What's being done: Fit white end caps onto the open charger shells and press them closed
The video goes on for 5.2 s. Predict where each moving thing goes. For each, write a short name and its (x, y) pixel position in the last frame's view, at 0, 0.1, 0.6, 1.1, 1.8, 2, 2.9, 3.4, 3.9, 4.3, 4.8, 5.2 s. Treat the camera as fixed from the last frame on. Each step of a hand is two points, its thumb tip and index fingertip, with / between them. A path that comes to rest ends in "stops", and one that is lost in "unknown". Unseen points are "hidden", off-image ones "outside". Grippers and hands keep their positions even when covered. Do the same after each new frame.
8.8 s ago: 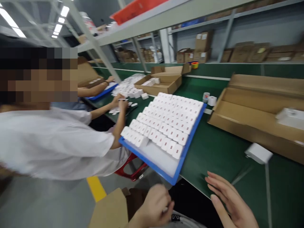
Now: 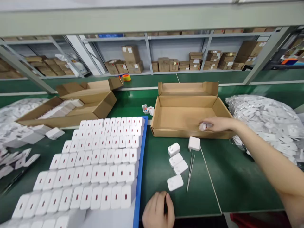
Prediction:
white charger shell: (204, 127) (204, 127) (219, 179) (207, 190) (202, 219) (190, 226) outside outside outside outside outside outside
white charger shell: (207, 125) (208, 124) (212, 167) (200, 177) stops
white end cap: hidden hidden hidden hidden (275, 178) (226, 205) (188, 194) (188, 194) (188, 194) (193, 191) outside outside
left hand: (163, 196)/(167, 195) (165, 196)/(169, 196) (172, 188)/(169, 194) (198, 204)/(198, 190) (199, 217)/(193, 197) (180, 218)/(184, 199) outside/(180, 222) outside/(173, 223) outside/(177, 227) outside outside/(187, 227) (173, 225)/outside
right hand: (206, 131)/(199, 125) (207, 131)/(199, 125) (220, 183)/(207, 164) (256, 170)/(261, 159) (272, 182)/(275, 167) (225, 213)/(222, 190) outside outside (205, 217)/(197, 197) (201, 198)/(196, 191) outside outside

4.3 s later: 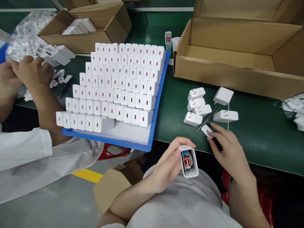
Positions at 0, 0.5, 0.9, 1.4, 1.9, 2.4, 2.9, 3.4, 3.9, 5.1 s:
white charger shell: (189, 161) (190, 159) (190, 160) (189, 163) (189, 167) (190, 169) (193, 162) (193, 158) (191, 159) (193, 162)
white end cap: (207, 131) (214, 157) (193, 163) (189, 166) (189, 173) (189, 172) (189, 170) (191, 164) (189, 162) hidden
left hand: (180, 150)/(193, 151) (183, 147)/(195, 150) (183, 144)/(194, 153) (184, 147)/(195, 157) (190, 155)/(195, 160) (188, 157)/(198, 155) (188, 174)/(193, 147) (189, 164)/(195, 146) (187, 158)/(196, 151) (191, 187)/(194, 148)
right hand: (210, 140)/(207, 134) (210, 162)/(211, 155) (194, 175)/(191, 164) (193, 175)/(188, 165) (193, 186)/(195, 174) (191, 183)/(190, 168) (196, 187)/(202, 168) (200, 161)/(195, 145) (198, 160)/(196, 154) (199, 182)/(203, 158)

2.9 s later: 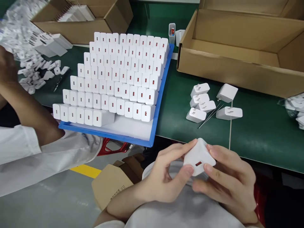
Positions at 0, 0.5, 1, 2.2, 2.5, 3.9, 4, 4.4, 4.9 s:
white charger shell: (199, 156) (198, 152) (197, 154) (201, 155) (197, 151) (185, 152) (185, 151) (183, 150) (185, 142)
white end cap: (199, 164) (200, 159) (197, 157) hidden hidden (187, 159) (187, 157) (184, 155) (189, 151)
left hand: (193, 169)/(198, 142) (194, 159)/(200, 141) (192, 153)/(201, 146) (197, 181)/(200, 143) (190, 168)/(194, 139) (184, 152)/(190, 134) (183, 149)/(189, 134) (183, 145)/(187, 135) (184, 159)/(183, 130)
right hand: (201, 182)/(209, 163) (205, 156)/(200, 140) (203, 156)/(201, 150) (204, 177)/(208, 154) (200, 167)/(202, 148) (187, 162)/(185, 141) (188, 165)/(184, 142) (185, 156)/(183, 140) (189, 151)/(187, 132)

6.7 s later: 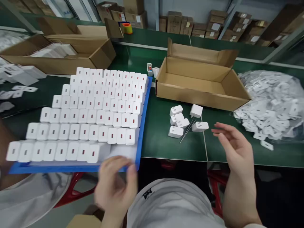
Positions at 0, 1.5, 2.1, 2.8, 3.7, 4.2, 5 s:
white charger shell: (176, 132) (175, 143) (188, 142) (184, 145) (184, 146) (181, 152) (180, 132)
white end cap: hidden (207, 149) (215, 151) (210, 157) (226, 171) (233, 174) (221, 131)
left hand: (131, 163)/(131, 160) (178, 145)/(177, 133) (191, 136)/(193, 123) (187, 136)/(196, 122) (188, 165)/(179, 126) (182, 165)/(178, 141) (174, 136)/(178, 122)
right hand: (218, 136)/(216, 127) (198, 151)/(198, 149) (191, 149)/(196, 123) (184, 154)/(190, 127) (205, 171)/(196, 137) (206, 173)/(188, 162) (229, 124)/(217, 125)

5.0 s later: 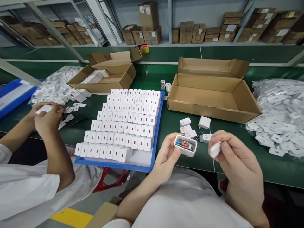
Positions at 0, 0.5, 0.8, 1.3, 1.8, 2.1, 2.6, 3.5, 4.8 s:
white charger shell: (185, 146) (186, 152) (186, 151) (186, 153) (185, 153) (187, 151) (186, 148) (179, 155) (132, 159)
white end cap: (215, 149) (186, 154) (190, 150) (187, 153) (186, 153) (187, 153) (185, 153) hidden (130, 161)
left hand: (180, 150)/(183, 138) (188, 158)/(192, 146) (186, 159)/(192, 146) (182, 161)/(192, 145) (182, 158)/(192, 146) (179, 154)/(190, 147) (179, 148)/(187, 139) (177, 168)/(177, 142) (133, 163)/(127, 160)
right hand: (222, 144)/(212, 144) (200, 161)/(187, 154) (204, 162)/(192, 153) (199, 163)/(188, 152) (196, 163)/(186, 157) (196, 154)/(196, 141) (191, 153)/(190, 143) (183, 168)/(184, 152) (164, 164)/(160, 151)

